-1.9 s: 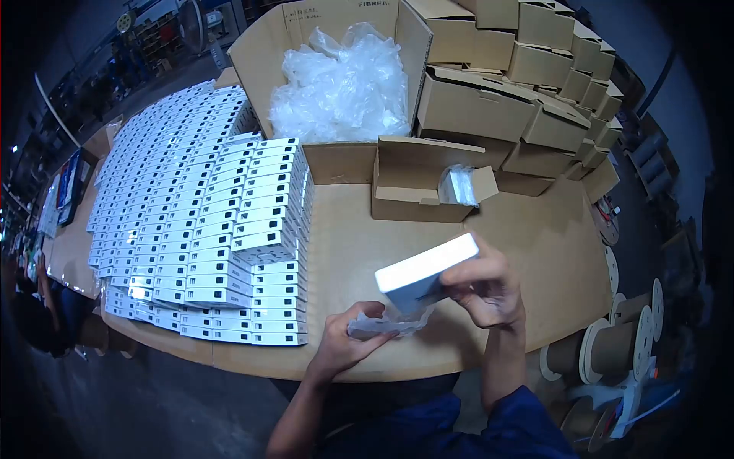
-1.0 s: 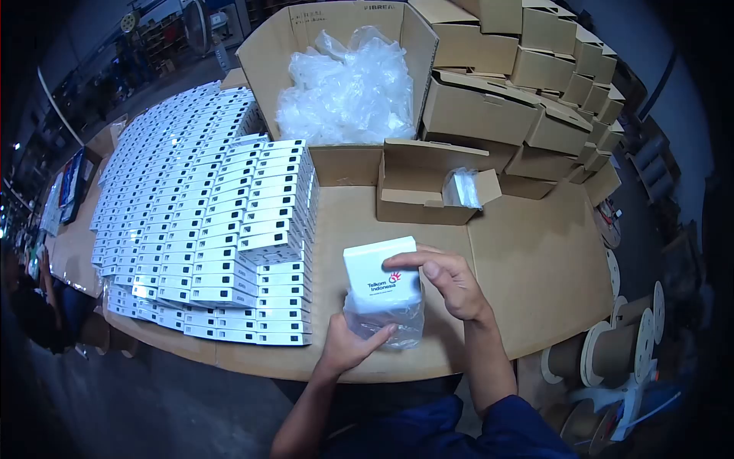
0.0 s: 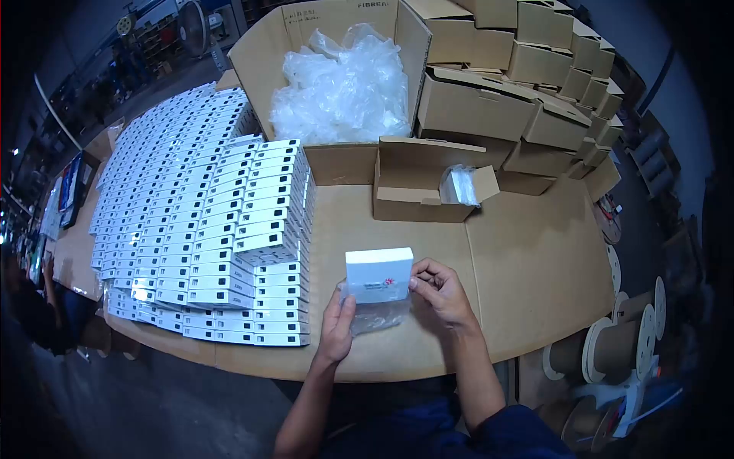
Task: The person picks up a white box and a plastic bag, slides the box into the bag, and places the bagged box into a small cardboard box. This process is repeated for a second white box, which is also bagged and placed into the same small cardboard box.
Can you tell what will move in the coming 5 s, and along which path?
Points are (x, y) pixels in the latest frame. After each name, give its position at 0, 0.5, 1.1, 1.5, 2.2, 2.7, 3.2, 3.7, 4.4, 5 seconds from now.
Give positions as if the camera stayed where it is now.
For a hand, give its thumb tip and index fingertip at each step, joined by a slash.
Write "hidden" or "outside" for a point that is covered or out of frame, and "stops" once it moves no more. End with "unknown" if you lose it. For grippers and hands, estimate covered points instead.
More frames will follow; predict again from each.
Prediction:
white box with logo: (378, 275) (382, 294) (381, 291) (383, 291) (385, 296) (391, 292) (389, 292) (399, 271) (459, 176) (447, 180)
clear plastic bag: (376, 306) (380, 291) (379, 290) (377, 290) (380, 295) (386, 290) (387, 292) (396, 270) (458, 174) (448, 179)
left hand: (348, 297)/(358, 277) (348, 295)/(359, 269) (370, 297)/(369, 280) (355, 287)/(363, 285) (344, 282)/(360, 284) (384, 303)/(390, 283) (382, 304)/(382, 288) (392, 285)/(387, 250) (387, 240)/(387, 197) (382, 241)/(386, 196)
right hand: (408, 281)/(407, 276) (415, 279)/(414, 276) (393, 303)/(393, 283) (415, 280)/(412, 283) (394, 307)/(389, 285) (400, 304)/(394, 283) (403, 302)/(401, 277) (424, 290)/(416, 280) (461, 191)/(469, 186) (450, 192)/(454, 189)

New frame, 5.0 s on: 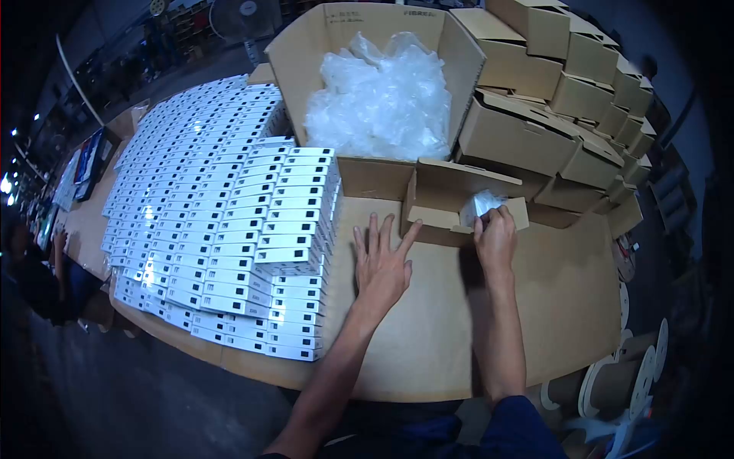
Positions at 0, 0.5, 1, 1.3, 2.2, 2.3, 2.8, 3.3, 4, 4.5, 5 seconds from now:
white box with logo: (283, 256) (283, 256) (283, 256) (284, 259) (403, 227) (419, 204) (462, 118) (469, 138) (457, 332) (443, 344) (439, 349)
clear plastic bag: hidden hidden hidden hidden hidden hidden (391, 78) (425, 137) (431, 325) (404, 353) (405, 371)
left hand: (407, 264)/(418, 220) (372, 328)/(375, 295) (290, 295)/(281, 255) (287, 288)/(291, 267) (380, 260)/(368, 231) (390, 165)/(375, 142) (399, 64)/(389, 66) (391, 109)/(390, 85) (372, 318)/(386, 305) (370, 339)/(375, 340) (394, 372)/(396, 366)
right hand: (481, 220)/(485, 218) (439, 249)/(451, 213) (334, 274)/(309, 242) (340, 275)/(312, 239) (402, 250)/(384, 245) (423, 221)/(403, 219) (459, 132)/(445, 121) (467, 153)/(452, 155) (441, 351)/(437, 344) (427, 367)/(421, 361) (416, 375)/(419, 365)

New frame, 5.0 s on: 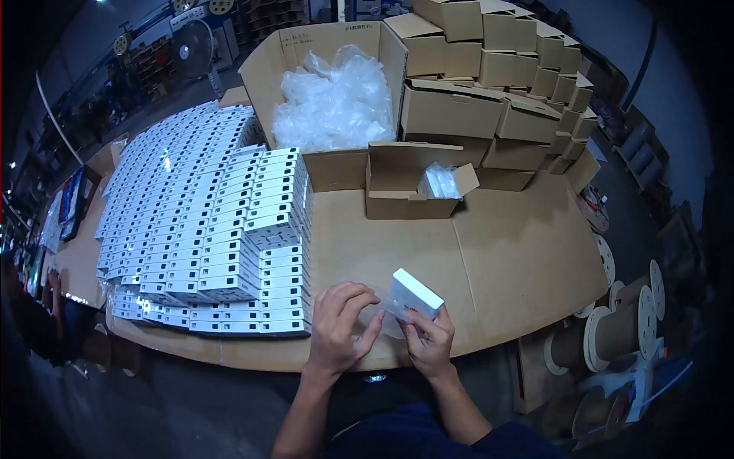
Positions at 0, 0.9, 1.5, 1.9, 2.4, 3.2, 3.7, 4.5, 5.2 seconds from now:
white box with logo: (416, 296) (416, 289) (438, 235) (393, 249) (397, 260) (371, 277) (373, 282) (372, 286) (379, 280)
clear plastic bag: (387, 314) (378, 290) (384, 303) (382, 307) (382, 307) (375, 305) (369, 291) (371, 289) (374, 278)
left hand: (375, 313)/(374, 302) (389, 313)/(345, 260) (390, 322)/(372, 285) (388, 317)/(366, 281) (385, 320)/(370, 289) (344, 292)/(357, 281) (341, 285)/(355, 272) (358, 289)/(361, 277) (339, 270)/(345, 278)
right hand: (400, 324)/(400, 311) (404, 307)/(406, 303) (447, 246)/(473, 214) (405, 256)/(431, 239) (405, 261)/(420, 232) (399, 256)/(390, 242) (404, 271)/(399, 269) (387, 288)/(382, 279) (389, 289)/(383, 269)

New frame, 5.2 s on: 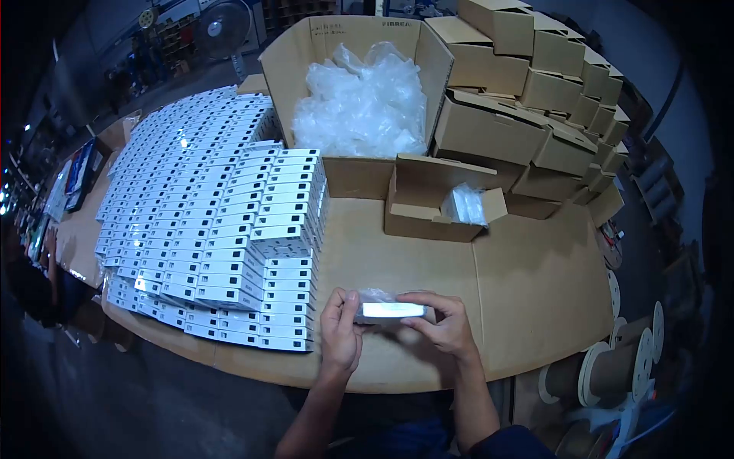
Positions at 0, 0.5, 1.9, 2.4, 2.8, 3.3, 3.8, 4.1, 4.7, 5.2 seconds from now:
white box with logo: (392, 311) (402, 299) (469, 197) (458, 195) (447, 201) stops
clear plastic bag: (388, 308) (393, 297) (468, 194) (458, 192) (448, 199) stops
white box with logo: (275, 233) (275, 233) (275, 233) (275, 233) (275, 233) (275, 233) (275, 233) (270, 254) (381, 164) (410, 73)
left hand: (351, 295)/(356, 304) (389, 319)/(389, 274) (397, 257)/(392, 209) (393, 251)/(398, 210) (389, 250)/(397, 208) (352, 290)/(337, 245) (282, 269)/(276, 236) (283, 269)/(282, 246) (379, 203)/(378, 158) (344, 101)/(348, 95)
right hand: (402, 322)/(399, 300) (407, 315)/(410, 292) (480, 224)/(490, 224) (463, 212)/(468, 202) (453, 211)/(455, 208) (384, 239)/(381, 203) (325, 246)/(299, 223) (334, 247)/(306, 207) (397, 171)/(377, 164) (408, 69)/(394, 70)

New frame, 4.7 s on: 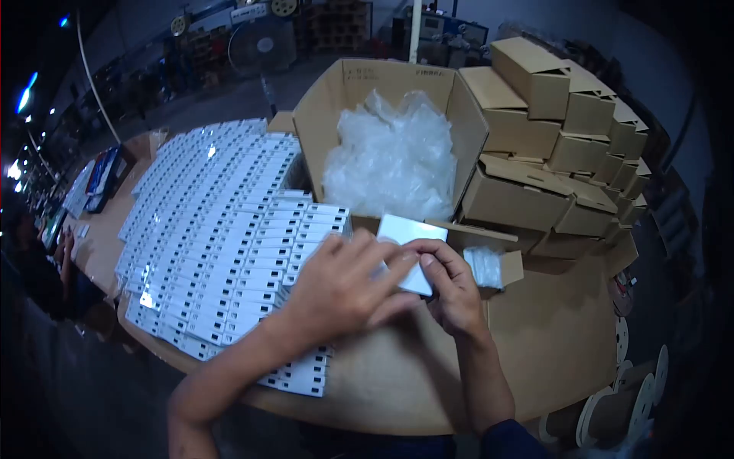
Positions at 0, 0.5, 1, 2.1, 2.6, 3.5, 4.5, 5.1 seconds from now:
white box with logo: (411, 250) (445, 145) (424, 124) (429, 304) (426, 356) (426, 360) (434, 361) (465, 334)
clear plastic bag: hidden hidden (390, 130) (409, 297) (402, 364) (402, 366) (394, 354) (405, 371)
left hand: (406, 296)/(409, 258) (376, 160)/(380, 153) (370, 107)/(365, 103) (355, 264)/(362, 262) (360, 337)/(363, 330) (393, 366)/(393, 360) (391, 379)/(380, 345) (405, 388)/(397, 369)
right hand: (424, 258)/(406, 248) (444, 144)/(430, 144) (396, 147)/(409, 124) (414, 336)/(418, 308) (413, 379)/(415, 365) (417, 377)/(418, 370) (420, 374)/(423, 374) (472, 344)/(469, 340)

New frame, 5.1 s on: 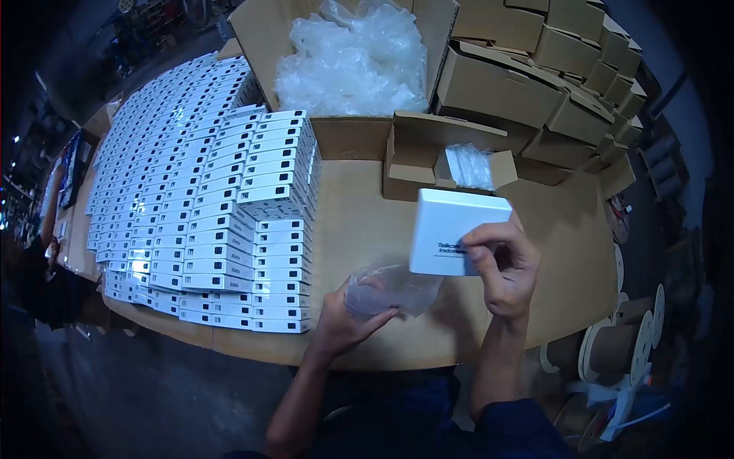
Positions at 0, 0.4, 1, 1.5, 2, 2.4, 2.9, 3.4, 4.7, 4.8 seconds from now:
white box with logo: (459, 233) (378, 251) (372, 264) (378, 267) (375, 277) (375, 281) (384, 276) (385, 273) stops
clear plastic bag: (391, 291) (382, 291) (373, 289) (373, 283) (370, 277) (373, 281) (374, 275) (379, 272) (385, 275) (385, 274)
left hand: (394, 313)/(381, 290) (389, 305)/(373, 275) (345, 274)/(364, 266) (338, 266)/(355, 244) (324, 266)/(349, 240) (339, 268)/(365, 250) (327, 264)/(347, 240) (356, 265)/(374, 269) (374, 285)/(376, 264) (374, 287)/(374, 266)
right hand: (469, 246)/(465, 240) (421, 247)/(384, 251) (411, 245)/(389, 225) (413, 265)/(408, 258) (399, 280)/(400, 245) (408, 269)/(395, 265) (392, 287)/(393, 252) (415, 265)/(409, 254) (403, 287)/(403, 264) (403, 286)/(405, 263)

